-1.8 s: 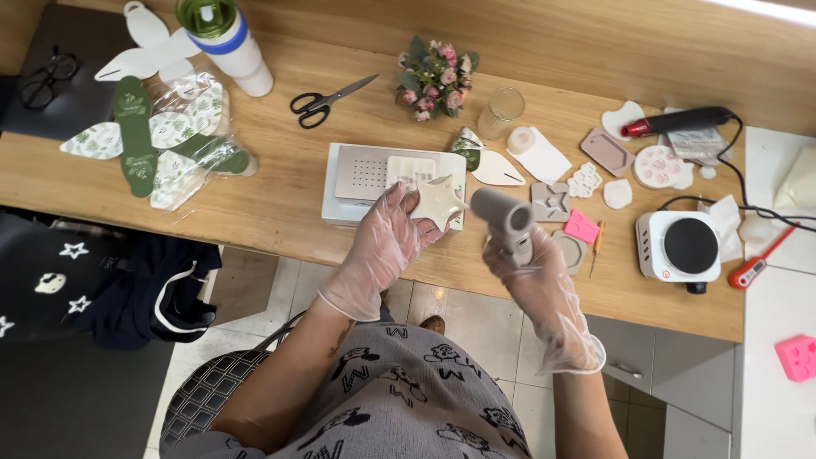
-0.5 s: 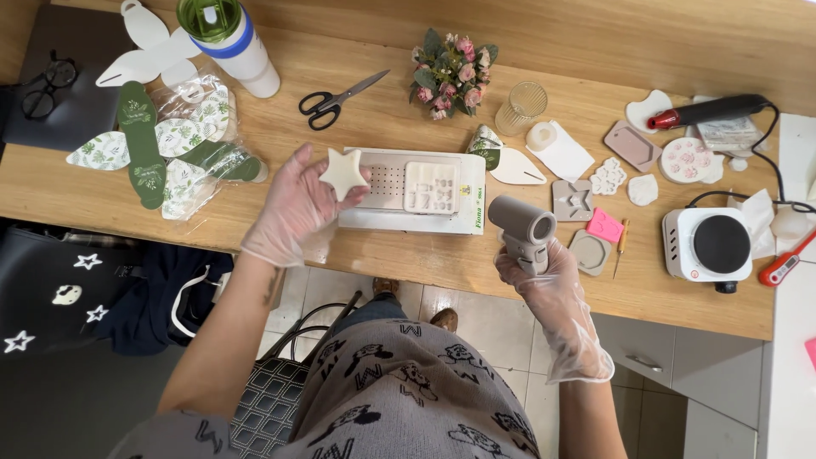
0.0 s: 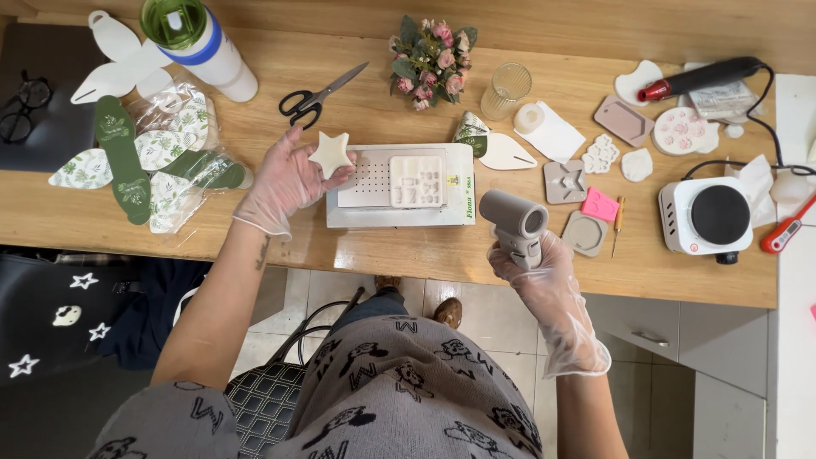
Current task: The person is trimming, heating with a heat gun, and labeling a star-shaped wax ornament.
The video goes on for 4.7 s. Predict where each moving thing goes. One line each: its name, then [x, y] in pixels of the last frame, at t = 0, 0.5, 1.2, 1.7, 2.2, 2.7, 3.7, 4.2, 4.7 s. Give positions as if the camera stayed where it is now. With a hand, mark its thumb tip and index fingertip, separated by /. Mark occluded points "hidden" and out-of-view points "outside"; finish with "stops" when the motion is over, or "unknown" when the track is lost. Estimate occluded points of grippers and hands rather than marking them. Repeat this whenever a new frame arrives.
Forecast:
white star-shaped wax ornament: [331, 153] [387, 176] [388, 173] [482, 105] [533, 56] [526, 69] [521, 82] [524, 86] [532, 84]
grey handheld blower: [515, 222] [489, 172] [461, 177] [610, 201] [644, 294] [637, 288] stops
left hand: [298, 121]/[328, 143] [339, 129]/[385, 154] [339, 136]/[394, 157] [446, 59]/[459, 91] [518, 34]/[518, 54] [536, 54]/[511, 69] [514, 70]/[503, 81] [521, 74]/[507, 88] [525, 75]/[510, 94]
right hand: [489, 255]/[492, 248] [442, 199]/[450, 175] [434, 186]/[455, 166] [554, 196]/[576, 189] [591, 280]/[618, 275] [590, 269]/[608, 271] stops

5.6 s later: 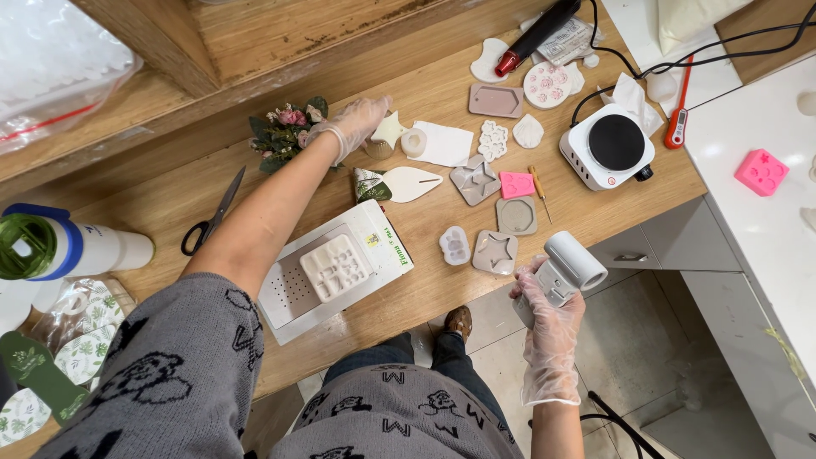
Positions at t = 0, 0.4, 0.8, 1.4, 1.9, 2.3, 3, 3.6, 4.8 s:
grey handheld blower: [570, 266] [570, 267] [570, 269] [456, 266] [373, 293] [369, 273] [317, 274] [311, 266] [307, 253]
left hand: [393, 102]/[384, 123] [390, 98]/[383, 124] [379, 95]/[374, 108] [270, 220]/[298, 215] [340, 291]/[314, 256] [371, 290]/[325, 229] [323, 284]/[332, 269] [322, 279]/[320, 260] [295, 261]/[314, 254]
right hand: [522, 274]/[539, 263] [522, 274]/[538, 263] [522, 275]/[540, 262] [461, 286]/[444, 279] [374, 307]/[377, 311] [368, 292]/[375, 283] [322, 319]/[344, 265] [356, 291]/[351, 271] [360, 278]/[353, 266]

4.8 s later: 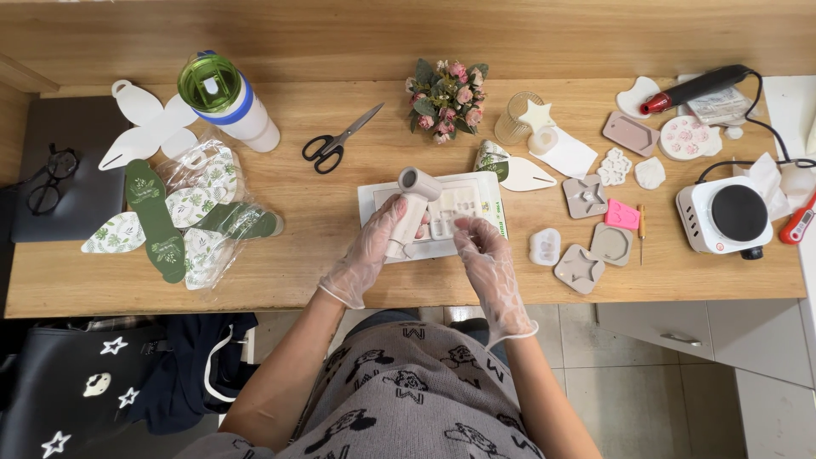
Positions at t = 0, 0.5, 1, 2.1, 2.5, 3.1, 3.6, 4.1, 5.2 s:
grey handheld blower: [414, 196] [417, 200] [464, 223] [515, 221] [475, 228] [465, 237] [478, 250] [492, 264] [509, 258]
white multi-cavity silicone mold: [453, 210] [453, 210] [453, 210] [460, 206] [463, 207] [470, 210] [478, 228] [474, 259] [475, 259]
perforated beige plate: [426, 209] [426, 209] [426, 209] [426, 209] [426, 209] [419, 205] [442, 208] [442, 221] [442, 216]
left hand: [403, 198]/[417, 201] [405, 208]/[412, 207] [451, 265]/[441, 221] [470, 213]/[453, 173] [444, 175]/[443, 175] [449, 181]/[438, 185] [457, 190]/[447, 188] [450, 209]/[437, 207] [445, 214]/[435, 211]
right hand: [457, 235]/[452, 223] [472, 249]/[468, 236] [452, 242]/[458, 228] [472, 229]/[490, 222] [455, 239]/[467, 231] [445, 244]/[450, 239] [455, 252]/[464, 244] [465, 273]/[471, 261] [481, 271]/[490, 258]

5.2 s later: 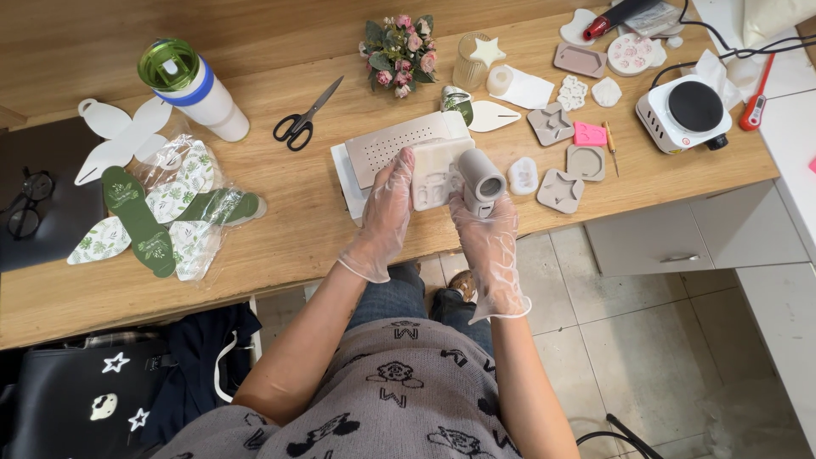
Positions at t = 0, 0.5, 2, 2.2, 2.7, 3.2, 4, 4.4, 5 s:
grey handheld blower: [481, 181] [445, 193] [453, 186] [487, 174] [484, 176] [461, 182] [457, 184] [483, 176] [485, 177]
right hand: [457, 199]/[462, 186] [430, 203]/[435, 193] [437, 206]/[440, 188] [464, 199]/[468, 182] [465, 199]/[467, 185] [446, 205]/[448, 186] [442, 203]/[445, 180] [462, 204]/[465, 186] [459, 203]/[463, 185]

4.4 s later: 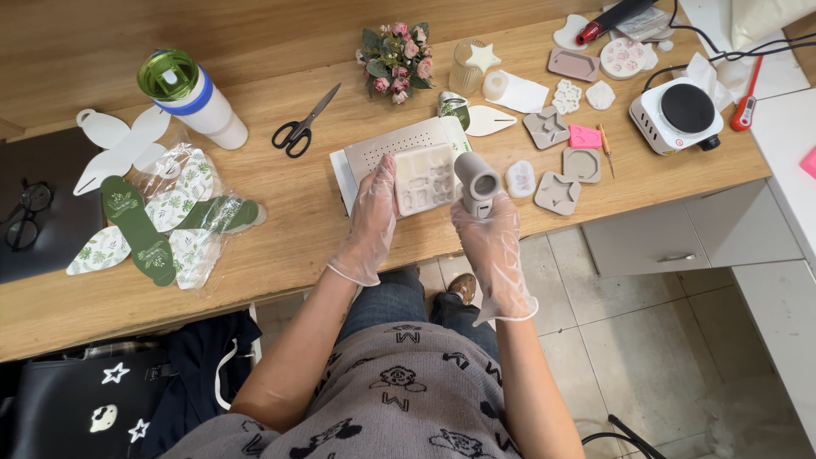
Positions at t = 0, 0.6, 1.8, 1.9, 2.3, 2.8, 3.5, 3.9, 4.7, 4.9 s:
grey handheld blower: [477, 181] [479, 182] [450, 192] [429, 199] [464, 185] [465, 185] [442, 194] [471, 184] [424, 201] [459, 187]
right hand: [457, 209]/[459, 192] [455, 209]/[458, 191] [432, 212]/[435, 197] [419, 222]/[423, 208] [448, 213]/[448, 198] [442, 210]/[444, 195] [426, 217]/[430, 202] [448, 211]/[450, 195] [414, 221]/[417, 203] [439, 212]/[442, 201]

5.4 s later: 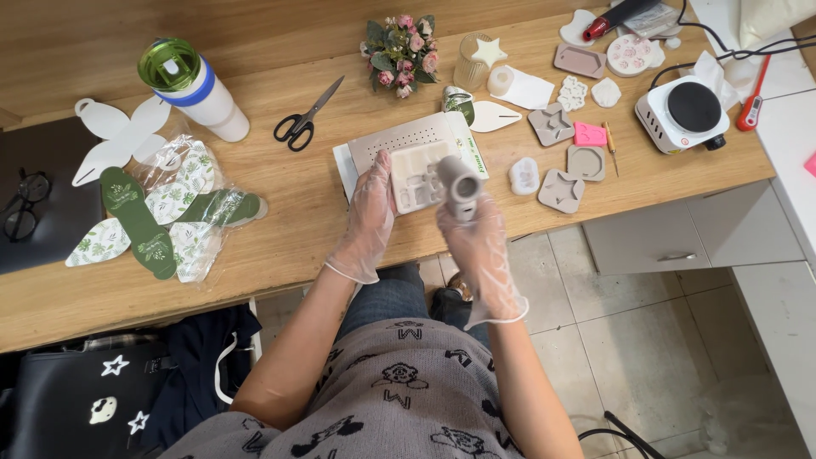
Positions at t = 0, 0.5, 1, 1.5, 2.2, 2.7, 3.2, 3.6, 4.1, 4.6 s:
grey handheld blower: [459, 186] [458, 186] [422, 187] [447, 188] [431, 202] [430, 198] [426, 199] [426, 197] [431, 195] [439, 195]
left hand: [383, 141]/[384, 155] [385, 140]/[386, 154] [381, 152]/[393, 159] [378, 150]/[404, 157] [374, 151]/[389, 157] [380, 149]/[391, 154] [379, 150]/[393, 151] [381, 155]/[395, 159] stops
right hand: [441, 210]/[441, 191] [439, 208]/[440, 188] [416, 214]/[420, 189] [433, 207]/[441, 193] [426, 225]/[431, 205] [426, 216]/[431, 190] [424, 211]/[426, 192] [414, 222]/[422, 206] [419, 220]/[426, 207] [411, 224]/[418, 216]

